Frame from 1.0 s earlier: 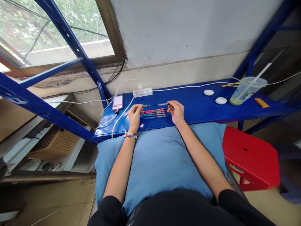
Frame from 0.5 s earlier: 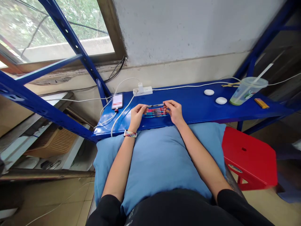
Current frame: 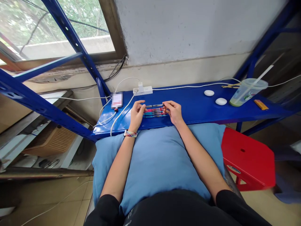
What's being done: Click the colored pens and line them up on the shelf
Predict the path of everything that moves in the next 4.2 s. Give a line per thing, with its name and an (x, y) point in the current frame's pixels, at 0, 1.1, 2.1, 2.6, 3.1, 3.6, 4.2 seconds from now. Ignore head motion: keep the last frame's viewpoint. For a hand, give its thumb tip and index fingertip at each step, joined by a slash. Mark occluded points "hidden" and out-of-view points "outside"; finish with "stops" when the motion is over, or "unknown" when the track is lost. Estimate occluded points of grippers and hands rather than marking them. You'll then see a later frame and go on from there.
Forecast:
right hand: (163, 102)/(164, 103) (163, 102)/(164, 103) (168, 99)/(163, 100) (167, 103)/(165, 96) (169, 100)/(165, 96) (169, 98)/(166, 98) (163, 101)/(162, 100)

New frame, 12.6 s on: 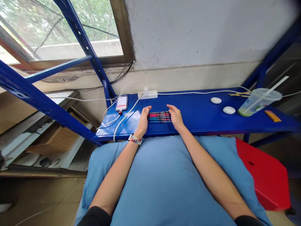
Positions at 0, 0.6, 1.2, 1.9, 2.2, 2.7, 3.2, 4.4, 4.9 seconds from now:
blue pen: (159, 122) (159, 122) (159, 122) (159, 126) (158, 124) (163, 113) (163, 111) (159, 106) (159, 105)
left hand: (147, 109)/(152, 107) (147, 113)/(152, 111) (151, 111)/(156, 111) (149, 112)/(152, 113) (152, 111)/(155, 114) (155, 113)/(157, 113) (153, 110)/(154, 116) (152, 108)/(151, 109) (147, 107)/(147, 108)
right hand: (170, 110)/(166, 105) (168, 114)/(163, 111) (167, 114)/(161, 111) (161, 129)/(160, 128) (161, 125)/(160, 125) (164, 113)/(165, 114) (169, 109)/(170, 110) (169, 107)/(170, 108) (172, 106)/(172, 106)

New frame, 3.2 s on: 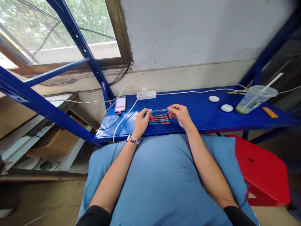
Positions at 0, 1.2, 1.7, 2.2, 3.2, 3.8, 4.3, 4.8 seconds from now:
blue pen: (160, 110) (157, 106) (156, 105) (158, 105) (157, 105) (158, 107) stops
left hand: (152, 109)/(152, 116) (150, 108)/(149, 109) (146, 107)/(146, 108) (145, 107)/(145, 108) (149, 110)/(148, 105) (150, 109)/(150, 109) stops
right hand: (167, 108)/(168, 109) (167, 106)/(168, 107) (170, 105)/(170, 105) (172, 104)/(173, 104) (166, 107)/(166, 106) (166, 107)/(166, 106) (168, 106)/(166, 104) (169, 104)/(166, 102)

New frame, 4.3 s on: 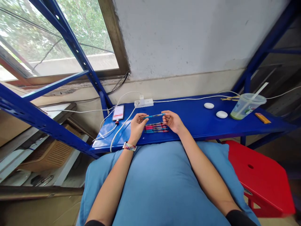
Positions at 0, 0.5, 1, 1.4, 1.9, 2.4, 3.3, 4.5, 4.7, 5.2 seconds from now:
blue pen: (155, 116) (156, 115) (156, 114) (155, 114) (155, 113) (154, 114) (155, 121) stops
blue pen with red top: (156, 132) (156, 132) (156, 132) (156, 132) (156, 132) (156, 132) (156, 132) (155, 132) (155, 132) (155, 122)
left hand: (149, 118)/(146, 115) (148, 117)/(148, 116) (149, 116)/(148, 115) (148, 117)/(148, 115) (148, 116)/(148, 115) (147, 117)/(147, 115) (147, 122)/(150, 123) (144, 121)/(148, 121) (145, 121)/(149, 121) (153, 122)/(152, 122)
right hand: (165, 114)/(163, 112) (166, 112)/(163, 110) (167, 112)/(163, 110) (166, 112)/(163, 110) (166, 111)/(163, 109) (164, 112)/(161, 111) (163, 120)/(161, 121) (160, 131)/(158, 132) (160, 133)/(157, 133) (159, 120)/(160, 121)

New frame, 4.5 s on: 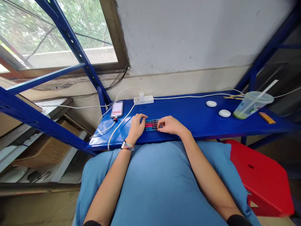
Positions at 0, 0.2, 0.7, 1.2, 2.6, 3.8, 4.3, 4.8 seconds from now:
blue pen with red top: (155, 130) (154, 129) (155, 120) (154, 116) (156, 110) (155, 113) stops
left hand: (144, 118)/(148, 118) (144, 118)/(148, 119) (153, 119)/(152, 120) (145, 113)/(146, 123) (143, 114)/(143, 111) (146, 112)/(147, 121) (150, 115)/(147, 110) (149, 115)/(150, 116)
right hand: (160, 129)/(157, 130) (160, 131)/(157, 131) (159, 117)/(160, 119) (160, 114)/(160, 113) (173, 109)/(172, 108) (165, 112)/(165, 111) stops

